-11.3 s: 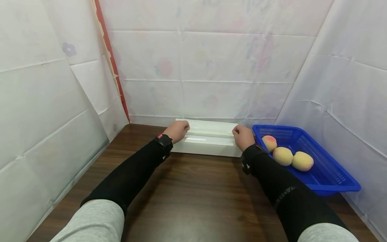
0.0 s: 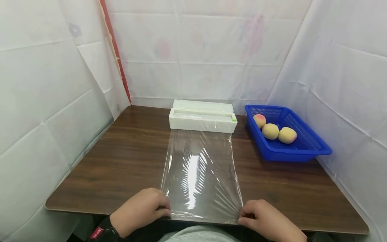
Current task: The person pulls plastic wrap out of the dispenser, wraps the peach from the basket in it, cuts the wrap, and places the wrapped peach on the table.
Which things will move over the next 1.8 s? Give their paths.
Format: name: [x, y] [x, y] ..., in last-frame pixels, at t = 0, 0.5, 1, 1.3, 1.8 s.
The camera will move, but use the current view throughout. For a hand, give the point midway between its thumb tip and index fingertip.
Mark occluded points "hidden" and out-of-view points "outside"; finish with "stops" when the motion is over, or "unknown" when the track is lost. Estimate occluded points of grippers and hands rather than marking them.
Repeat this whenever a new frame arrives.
left hand: [164, 218] [159, 220] [170, 201] [180, 182] unknown
right hand: [235, 226] [238, 228] [247, 200] [256, 167] unknown

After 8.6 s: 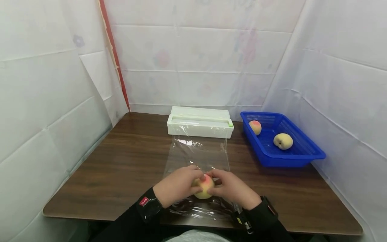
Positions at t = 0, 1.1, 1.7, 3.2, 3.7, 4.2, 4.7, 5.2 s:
clear plastic wrap sheet: [200, 163] [200, 169] [200, 164] [201, 155] [201, 153] stops
yellow peach with pink blush: [203, 186] [204, 185] [204, 185] [204, 179] [202, 177] [201, 175] stops
left hand: [199, 187] [162, 214] [163, 192] [203, 179] [198, 175] [198, 170] stops
right hand: [200, 184] [227, 218] [230, 198] [213, 185] [200, 182] [200, 177] [198, 174] [198, 170]

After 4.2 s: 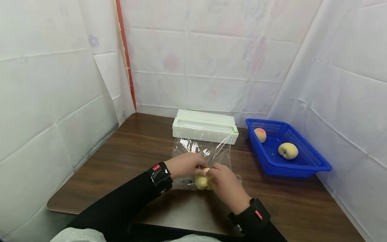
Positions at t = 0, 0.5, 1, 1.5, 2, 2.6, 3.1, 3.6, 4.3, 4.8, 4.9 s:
clear plastic wrap sheet: [205, 157] [205, 155] [204, 154] [203, 154] [203, 154] [204, 150] [204, 149] stops
yellow peach with pink blush: [204, 179] [205, 178] [207, 177] [206, 177] [206, 177] [206, 173] [207, 171] [206, 168] [203, 164] stops
left hand: [201, 174] [199, 172] [199, 175] [197, 174] [199, 174] [197, 169] [200, 169] [201, 166] [200, 159] stops
right hand: [203, 181] [201, 178] [201, 174] [201, 172] [201, 171] [202, 166] [202, 163] [205, 163] [201, 167] stops

